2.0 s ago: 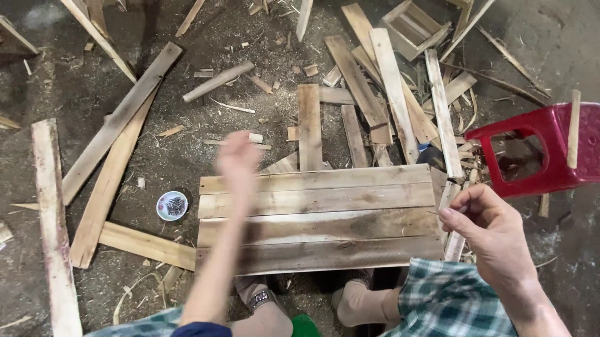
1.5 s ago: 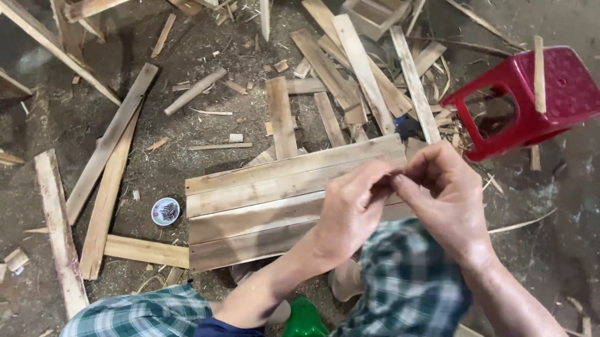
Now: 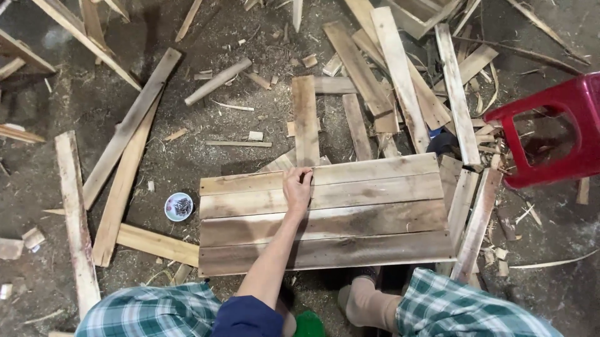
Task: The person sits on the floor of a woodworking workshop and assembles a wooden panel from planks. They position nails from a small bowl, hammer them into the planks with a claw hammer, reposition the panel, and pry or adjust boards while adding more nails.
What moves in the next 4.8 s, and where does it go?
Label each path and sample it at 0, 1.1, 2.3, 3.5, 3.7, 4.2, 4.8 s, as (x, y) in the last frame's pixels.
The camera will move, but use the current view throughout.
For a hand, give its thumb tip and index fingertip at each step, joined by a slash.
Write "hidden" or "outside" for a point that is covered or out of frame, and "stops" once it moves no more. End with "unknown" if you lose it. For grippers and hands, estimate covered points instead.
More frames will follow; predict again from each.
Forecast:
claw hammer: hidden (423, 207) (339, 178) (341, 178) (340, 179) (349, 182) (345, 185)
left hand: (313, 174)/(313, 171) (315, 174)/(316, 173) (318, 176)/(318, 174) (318, 175)/(318, 173) (318, 175)/(317, 174) (323, 186)/(317, 170) (332, 197)/(326, 179)
right hand: (500, 306)/(518, 318) (412, 236)/(424, 218) (339, 188)/(342, 180) (339, 188)/(342, 180) (340, 189)/(341, 182) (350, 192)/(352, 185) (345, 196)/(348, 189)

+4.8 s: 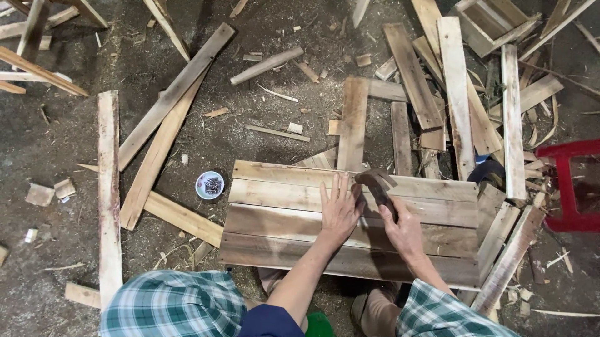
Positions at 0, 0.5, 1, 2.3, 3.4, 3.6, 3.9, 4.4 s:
claw hammer: (382, 195) (377, 188) (391, 186) (384, 196) stops
left hand: (363, 204)/(359, 184) (363, 203)/(361, 183) (364, 203)/(360, 183) (354, 181)/(349, 176) (352, 180)/(349, 179) (351, 179)/(349, 179) (352, 177)/(350, 178) (351, 182)/(351, 175)

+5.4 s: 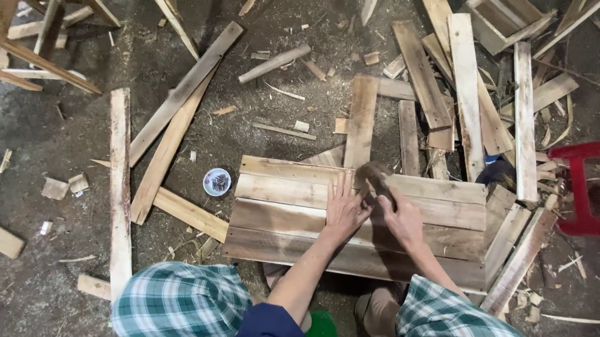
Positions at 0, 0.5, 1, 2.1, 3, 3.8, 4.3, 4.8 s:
claw hammer: (381, 188) (388, 192) (396, 182) (390, 187) (509, 308) hidden hidden hidden
left hand: (371, 209)/(367, 188) (370, 210)/(366, 186) (369, 210)/(366, 187) (369, 214)/(365, 188) (349, 176)/(340, 153) (313, 169)/(305, 149) (247, 163)/(243, 161) (242, 163)/(238, 163)
right hand: (382, 199)/(387, 192) (385, 202)/(390, 195) (390, 197)/(393, 187) (386, 201)/(390, 187) (518, 298)/(518, 303) unknown

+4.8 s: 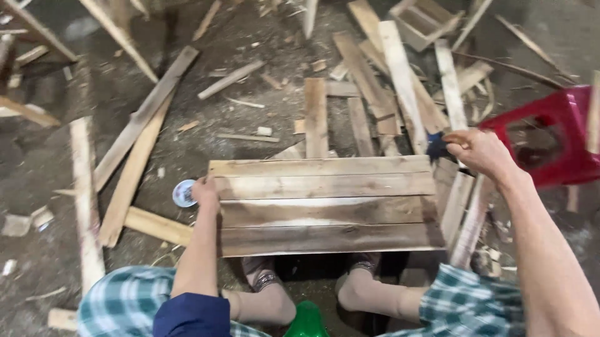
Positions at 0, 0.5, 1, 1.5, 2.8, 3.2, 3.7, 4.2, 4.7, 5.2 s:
left hand: (211, 177)/(207, 178) (206, 182)/(209, 185) (140, 189)/(143, 193) (176, 175)/(178, 175) (205, 184)/(206, 185) (207, 184)/(208, 187) (205, 197)/(211, 203) (208, 200)/(214, 206) (206, 202)/(212, 212) (207, 194)/(210, 199)
right hand: (455, 150)/(448, 140) (447, 169)/(446, 163) outside/(180, 316) (216, 327)/outside (434, 178)/(436, 171) (427, 177)/(435, 172) (434, 190)/(439, 187) (420, 180)/(428, 170) (324, 200)/(322, 181) (440, 184)/(449, 186)

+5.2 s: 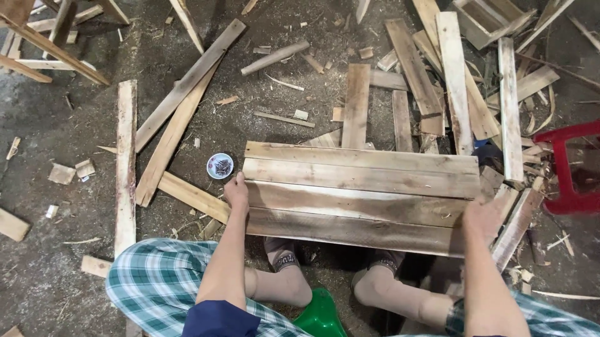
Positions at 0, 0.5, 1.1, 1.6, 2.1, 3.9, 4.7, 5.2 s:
claw hammer: hidden hidden hidden hidden hidden hidden (502, 297) (466, 318)
wooden plank panel: (360, 197) (358, 195) (359, 195) (360, 197) (360, 197) (344, 201) stops
left hand: (240, 174)/(242, 179) (356, 199)/(354, 174) (354, 199)/(353, 173) (354, 200)/(352, 174) (354, 201)/(353, 175) (206, 194)/(203, 194) (353, 186)/(348, 163) (350, 187)/(347, 164)
right hand: (483, 196)/(492, 200) (477, 198)/(477, 199) (474, 194)/(478, 193) (473, 194)/(473, 195) (477, 193)/(481, 198) (578, 191)/(589, 180) (519, 302)/(520, 293) (480, 320)/(485, 316)

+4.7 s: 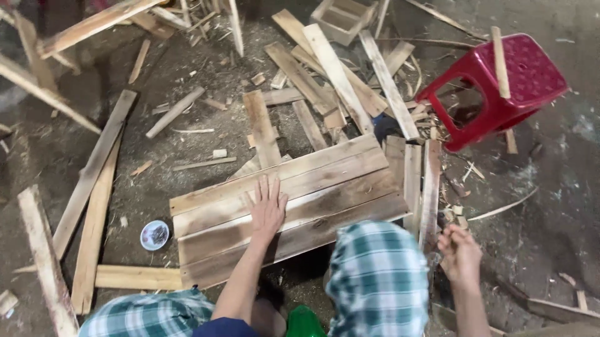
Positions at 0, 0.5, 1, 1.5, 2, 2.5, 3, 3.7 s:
claw hammer: (442, 236) (429, 268) (439, 263) (467, 253) stops
long pale wooden plank: (412, 206) (412, 206) (412, 206) (417, 224) (414, 227) (426, 240) (447, 227) (441, 216)
right hand: (454, 234)/(452, 226) (439, 264)/(442, 259) (423, 267)/(443, 265) (408, 270)/(410, 260) (409, 285)/(424, 279) (440, 290)/(434, 288) (449, 254)/(419, 257) (452, 234)/(420, 230)

